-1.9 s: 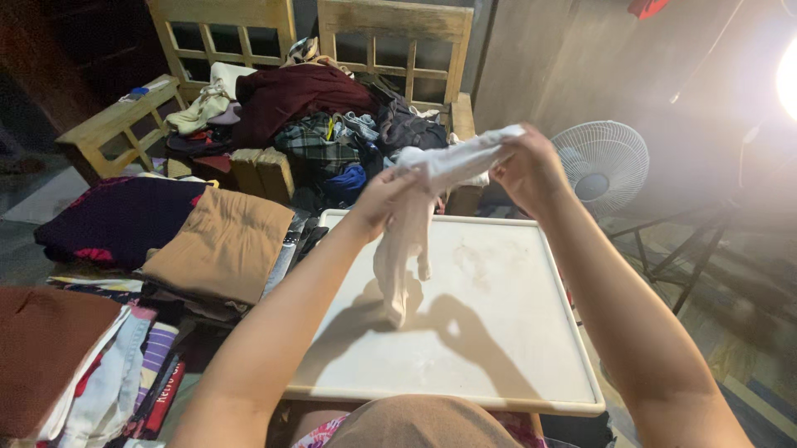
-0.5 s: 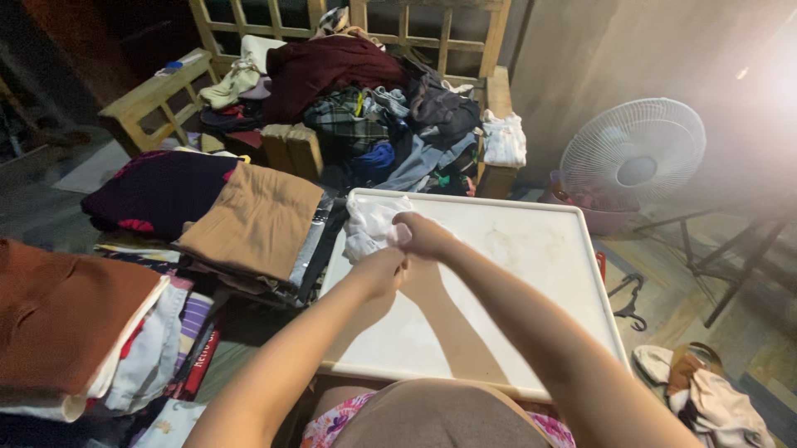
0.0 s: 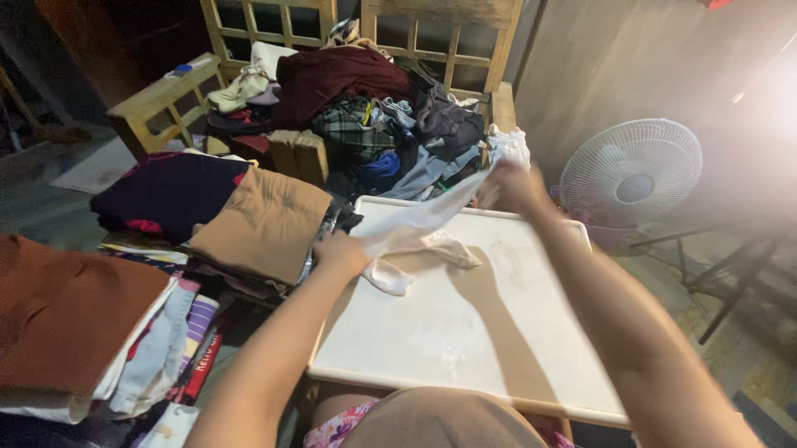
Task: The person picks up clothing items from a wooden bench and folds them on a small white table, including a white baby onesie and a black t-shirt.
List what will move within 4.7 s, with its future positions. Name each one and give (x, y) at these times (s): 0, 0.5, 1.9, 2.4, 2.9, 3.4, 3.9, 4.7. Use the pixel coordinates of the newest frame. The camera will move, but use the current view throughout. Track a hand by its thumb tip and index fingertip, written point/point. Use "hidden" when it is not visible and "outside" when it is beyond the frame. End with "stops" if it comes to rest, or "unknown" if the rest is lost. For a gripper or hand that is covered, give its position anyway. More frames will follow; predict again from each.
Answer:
white baby onesie: (417, 224) (481, 192) (485, 179) (467, 196) (443, 246) (439, 247) (449, 232) (439, 237)
left hand: (365, 258)/(351, 246) (418, 148)/(407, 145) (430, 124)/(429, 128) (415, 148)/(424, 139) (431, 264)/(429, 251) (443, 297)/(438, 285) (445, 257)/(438, 250) (434, 260)/(434, 261)
right hand: (493, 172)/(489, 171) (625, 143)/(631, 135) (587, 120)/(578, 116) (577, 141)/(566, 134) (469, 245)/(468, 240) (458, 334)/(455, 325) (463, 261)/(464, 258) (452, 251)/(447, 250)

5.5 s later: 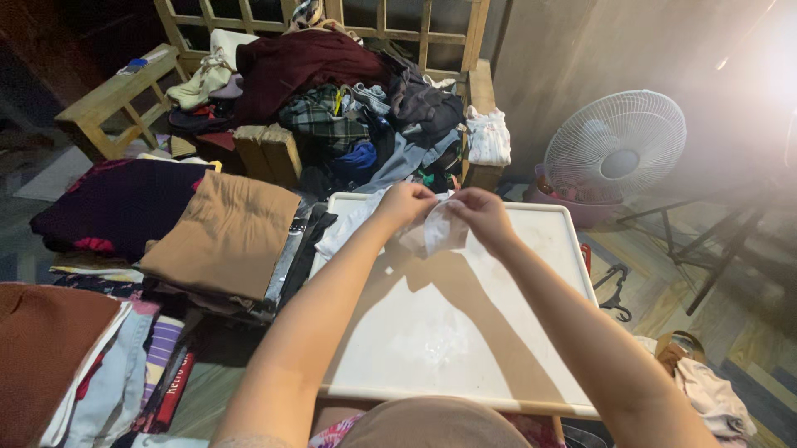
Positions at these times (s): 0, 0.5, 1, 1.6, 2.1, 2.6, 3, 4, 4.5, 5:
white baby onesie: (430, 224) (429, 217) (434, 217) (442, 220) (448, 223) (438, 233) (438, 233) (444, 235) (438, 238) (436, 229)
left hand: (433, 202)/(431, 200) (440, 187)/(438, 185) (440, 191)/(438, 187) (453, 196)/(448, 189) (442, 205)/(445, 207) (448, 200)/(444, 206) (439, 196)/(444, 201) (460, 205)/(449, 196) (448, 215)/(441, 198) (436, 199)/(437, 200)
right hand: (452, 205)/(449, 204) (445, 187)/(448, 180) (447, 188)/(445, 178) (451, 192)/(452, 189) (470, 192)/(466, 177) (448, 210)/(452, 196) (445, 209)/(451, 197) (456, 201)/(454, 196) (451, 206)/(450, 203) (451, 201)/(453, 180)

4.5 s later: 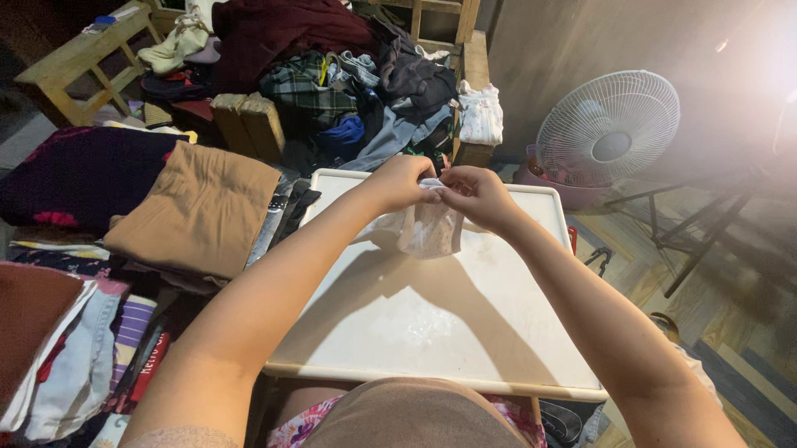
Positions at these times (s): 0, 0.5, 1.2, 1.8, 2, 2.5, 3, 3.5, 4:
white baby onesie: (426, 227) (424, 217) (424, 217) (427, 217) (428, 221) (430, 226) (407, 260) (418, 229) (452, 151)
left hand: (437, 202)/(430, 183) (425, 185)/(425, 186) (434, 184)/(429, 169) (434, 183)/(432, 165) (440, 195)/(430, 163) (437, 191)/(430, 157) (371, 244)/(365, 232) (378, 197)/(376, 183) (396, 96)/(385, 91)
right hand: (441, 193)/(439, 190) (440, 188)/(443, 166) (437, 186)/(443, 176) (440, 186)/(437, 170) (440, 188)/(444, 181) (432, 192)/(442, 185) (438, 242)/(431, 235) (466, 189)/(464, 181) (535, 120)/(523, 101)

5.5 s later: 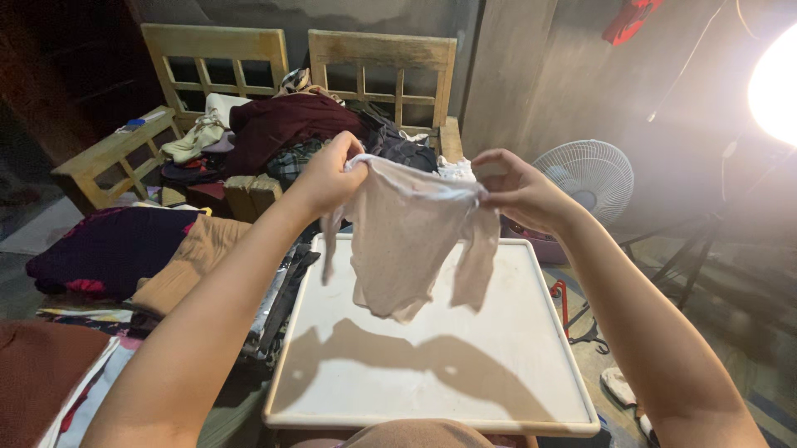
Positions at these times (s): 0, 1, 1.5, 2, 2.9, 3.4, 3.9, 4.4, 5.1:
white baby onesie: (405, 234) (401, 253) (437, 221) (434, 213) (403, 307) (399, 304) (400, 284) stops
left hand: (367, 164)/(363, 160) (359, 199)/(384, 196) (403, 163)/(400, 158) (400, 188)/(407, 186) (352, 280)/(360, 267) (358, 378)/(367, 360) (341, 272)/(354, 277) (369, 289)/(367, 278) (358, 291)/(362, 286)
right hand: (480, 194)/(476, 168) (474, 243)/(467, 231) (512, 192)/(505, 186) (469, 253)/(463, 227) (464, 291)/(469, 276) (462, 331)/(455, 320) (451, 283)/(457, 291) (439, 292)/(443, 287) (445, 291)/(444, 281)

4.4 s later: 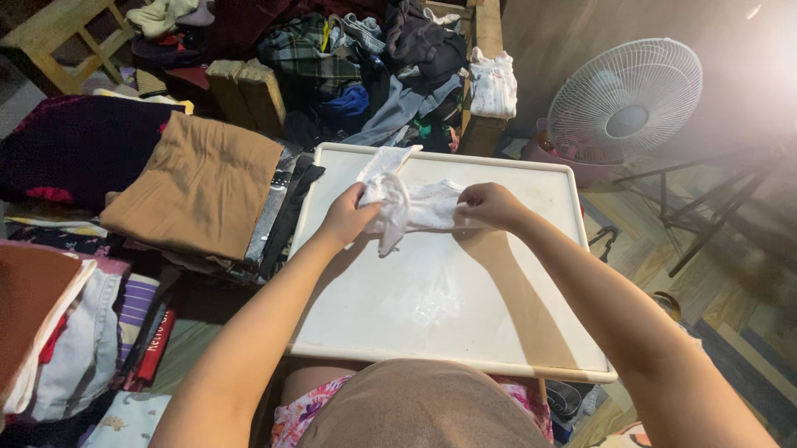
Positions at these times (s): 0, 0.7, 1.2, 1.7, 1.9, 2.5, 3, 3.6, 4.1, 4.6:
white baby onesie: (417, 205) (418, 210) (412, 221) (409, 223) (409, 223) (408, 226) (399, 228) (409, 232) (415, 227) (418, 219)
left hand: (380, 207)/(378, 195) (368, 210)/(372, 203) (364, 213)/(359, 204) (369, 241)/(349, 206) (375, 240)/(352, 202) (370, 256)/(373, 221) (373, 232)/(351, 220) (373, 238)/(376, 220) (377, 252)/(382, 244) (421, 249)/(424, 244)
right hand: (459, 215)/(464, 209) (468, 216)/(466, 204) (458, 211)/(462, 213) (461, 220)/(474, 218) (456, 218)/(464, 216) (457, 229)/(466, 216) (413, 244)/(418, 238) (456, 218)/(445, 210) (477, 232)/(468, 224) (464, 212)/(461, 210)

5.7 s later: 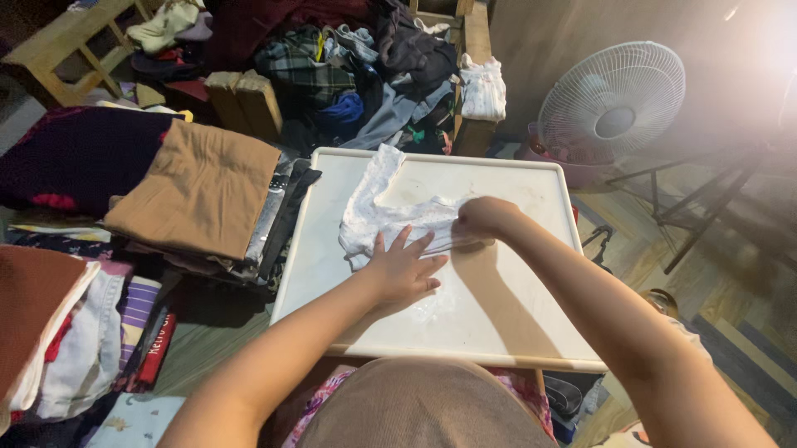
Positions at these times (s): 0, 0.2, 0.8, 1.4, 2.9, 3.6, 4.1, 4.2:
white baby onesie: (413, 221) (412, 228) (403, 226) (403, 237) (408, 235) (424, 231) (425, 224) (420, 224)
left hand: (433, 280)/(439, 255) (389, 205)/(392, 184) (372, 181)/(368, 179) (355, 242)/(369, 227) (369, 226)/(370, 224) (422, 263)/(421, 228) (436, 242)/(428, 215) (424, 216)/(421, 213)
right hand: (460, 225)/(462, 221) (454, 200)/(450, 193) (440, 216)/(436, 196) (460, 229)/(452, 224) (438, 217)/(448, 226) (458, 201)/(461, 196) (463, 202)/(466, 209) (455, 192)/(456, 197)

